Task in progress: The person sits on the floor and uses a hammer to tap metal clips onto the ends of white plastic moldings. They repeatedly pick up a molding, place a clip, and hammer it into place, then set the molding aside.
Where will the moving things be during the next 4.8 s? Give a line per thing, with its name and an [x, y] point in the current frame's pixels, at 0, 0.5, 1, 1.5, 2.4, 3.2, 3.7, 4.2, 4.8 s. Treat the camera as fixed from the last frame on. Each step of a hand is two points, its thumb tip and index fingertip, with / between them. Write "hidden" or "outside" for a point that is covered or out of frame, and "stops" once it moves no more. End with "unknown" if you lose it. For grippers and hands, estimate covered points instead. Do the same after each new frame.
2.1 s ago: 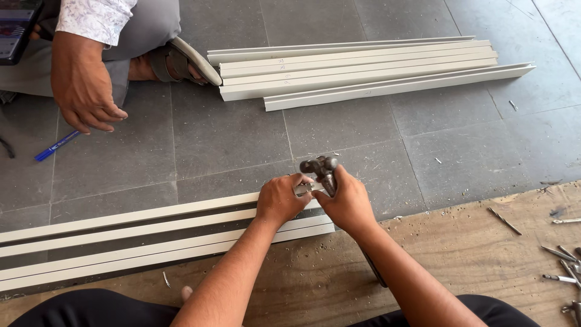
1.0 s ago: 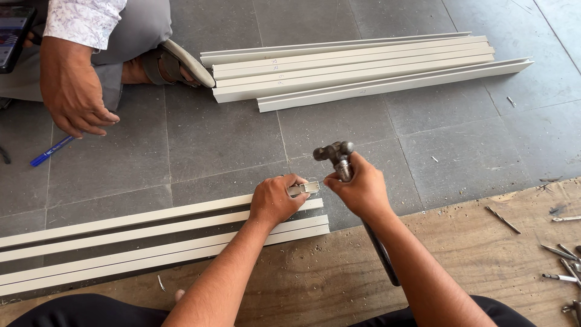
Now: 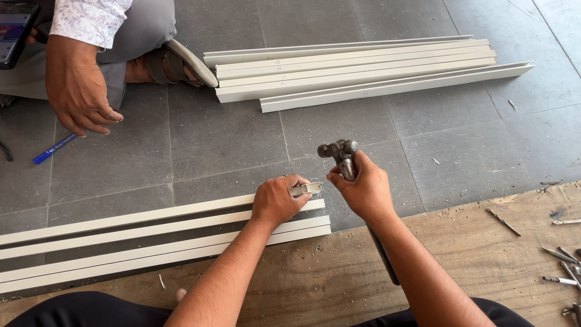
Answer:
ball-peen hammer: [354, 186] [353, 194] [370, 194] [378, 211] [375, 213] [417, 287] stops
small metal clip with pin: [307, 189] [307, 189] [293, 173] [270, 183] [267, 202] [283, 256] [239, 249] [255, 247] hidden
left hand: [307, 195]/[304, 187] [307, 195]/[305, 187] [300, 179]/[294, 172] [273, 190]/[263, 183] [269, 213]/[261, 202] [279, 279]/[273, 254] [239, 276]/[240, 247] [224, 223]/[219, 207] [91, 214]/[86, 203]
right hand: [329, 174]/[340, 171] [335, 188]/[350, 191] [355, 186]/[370, 184] [348, 204]/[363, 182] [369, 217]/[370, 194] [300, 280]/[305, 242] [245, 277]/[247, 253] [257, 259]/[253, 245] [209, 268]/[210, 243]

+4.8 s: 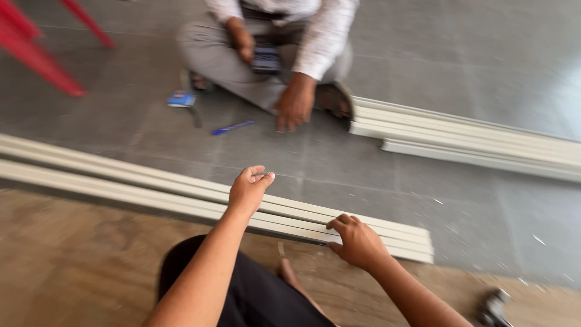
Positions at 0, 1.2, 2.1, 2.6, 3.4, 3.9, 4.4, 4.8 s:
long white molding: [209, 206] [227, 210] outside outside [361, 218] [355, 213] [339, 213] [310, 207]
long white molding: [207, 213] [227, 220] outside outside [359, 227] [353, 221] [338, 221] [309, 214]
left hand: [270, 176]/[261, 170] [192, 188]/[194, 189] unknown
right hand: [331, 246]/[333, 228] [331, 251]/[333, 219] [265, 221]/[294, 146] unknown

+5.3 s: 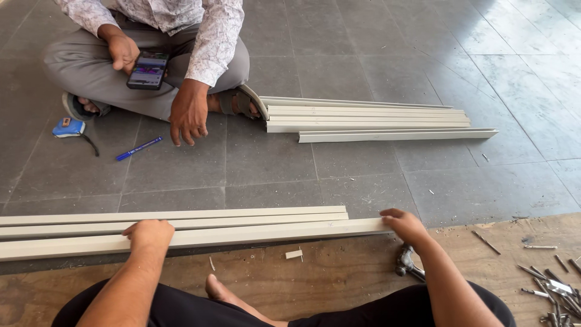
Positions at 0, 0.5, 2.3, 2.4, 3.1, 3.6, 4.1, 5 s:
pair of long white moldings: [172, 219] [172, 219] outside outside [291, 194] [286, 189] [265, 191] [222, 212]
long white molding: [204, 233] [188, 233] [191, 238] [191, 238] [191, 238] [191, 238] [191, 238] [220, 229]
long white molding: [204, 240] [188, 240] [193, 246] [193, 246] [193, 246] [193, 246] [193, 246] [222, 235]
left hand: [149, 236]/[148, 230] [174, 253]/[167, 233] unknown
right hand: [382, 222]/[379, 214] [360, 230]/[362, 209] [424, 68]/outside unknown

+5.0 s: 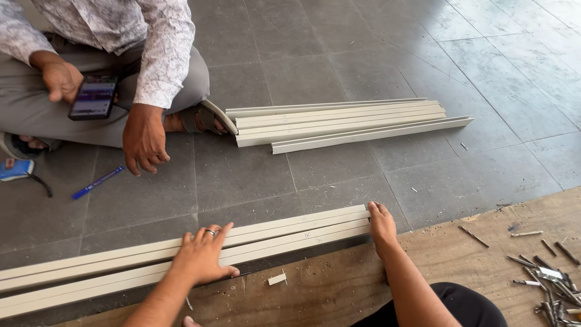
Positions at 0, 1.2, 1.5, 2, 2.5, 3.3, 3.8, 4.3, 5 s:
small metal clip with pin: [277, 279] [277, 279] [277, 279] [290, 257] [293, 243] [284, 240] stops
pair of long white moldings: [186, 246] [154, 254] [170, 250] stops
long white molding: [186, 264] [156, 268] [171, 264] stops
long white molding: [188, 272] [158, 278] [171, 276] stops
left hand: [231, 267]/[224, 225] [217, 281]/[206, 228] [274, 299]/[268, 268] [304, 274]/[289, 262] [302, 255]/[296, 244] [291, 244]/[286, 236] stops
right hand: [373, 204]/[373, 203] [336, 225]/[331, 219] [335, 231]/[330, 229] [319, 242]/[318, 240] [325, 251]/[322, 238] [325, 247]/[328, 239] [354, 223]/[357, 213] [327, 243]/[329, 236] [326, 243]/[328, 237]

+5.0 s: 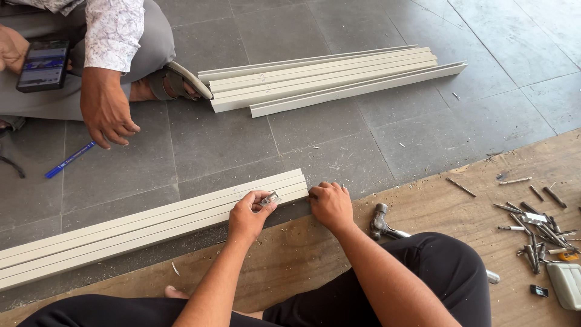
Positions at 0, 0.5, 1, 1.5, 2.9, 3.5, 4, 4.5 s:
small metal clip with pin: [269, 199] [269, 198] [289, 197] [297, 200] stops
long white molding: [157, 239] [160, 239] [164, 242] [166, 239] [174, 239] stops
left hand: [275, 205]/[269, 198] [275, 203]/[268, 195] [295, 201]/[287, 190] [298, 207]/[293, 194] [303, 206]/[295, 196] stops

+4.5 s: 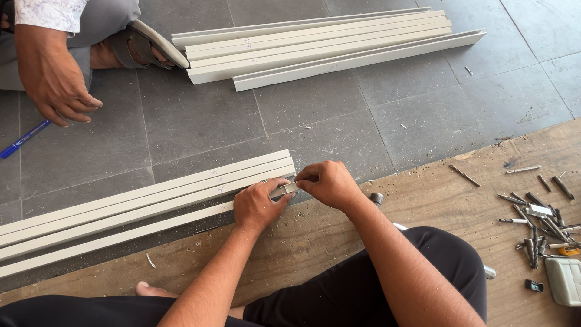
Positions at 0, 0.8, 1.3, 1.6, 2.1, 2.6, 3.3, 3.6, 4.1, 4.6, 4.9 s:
ball-peen hammer: [395, 224] [393, 221] [349, 166] [314, 171] [314, 171] [316, 172] [353, 182] [349, 177] [339, 174] [318, 177] [312, 181]
long white molding: [153, 227] [149, 227] [144, 231] [139, 232] [141, 231] [144, 230] [143, 230] [144, 228] [142, 229] [139, 232] [138, 233]
left hand: [294, 196]/[286, 184] [293, 195]/[287, 185] [291, 195]/[286, 184] [292, 195]/[287, 182] [293, 195]/[286, 184] [294, 196]/[286, 185] [293, 194]/[287, 182] [293, 195]/[286, 183] [291, 197]/[285, 185] [292, 197]/[283, 186] [290, 198]/[276, 197]
right hand: [299, 184]/[300, 179] [387, 233]/[395, 214] [332, 167]/[335, 159] [298, 181]/[304, 169] [299, 182]/[310, 173] [300, 183]/[311, 174] [322, 177]/[333, 174] [327, 174]/[334, 166] [313, 177]/[330, 173] [300, 184]/[313, 185] [296, 188]/[309, 187]

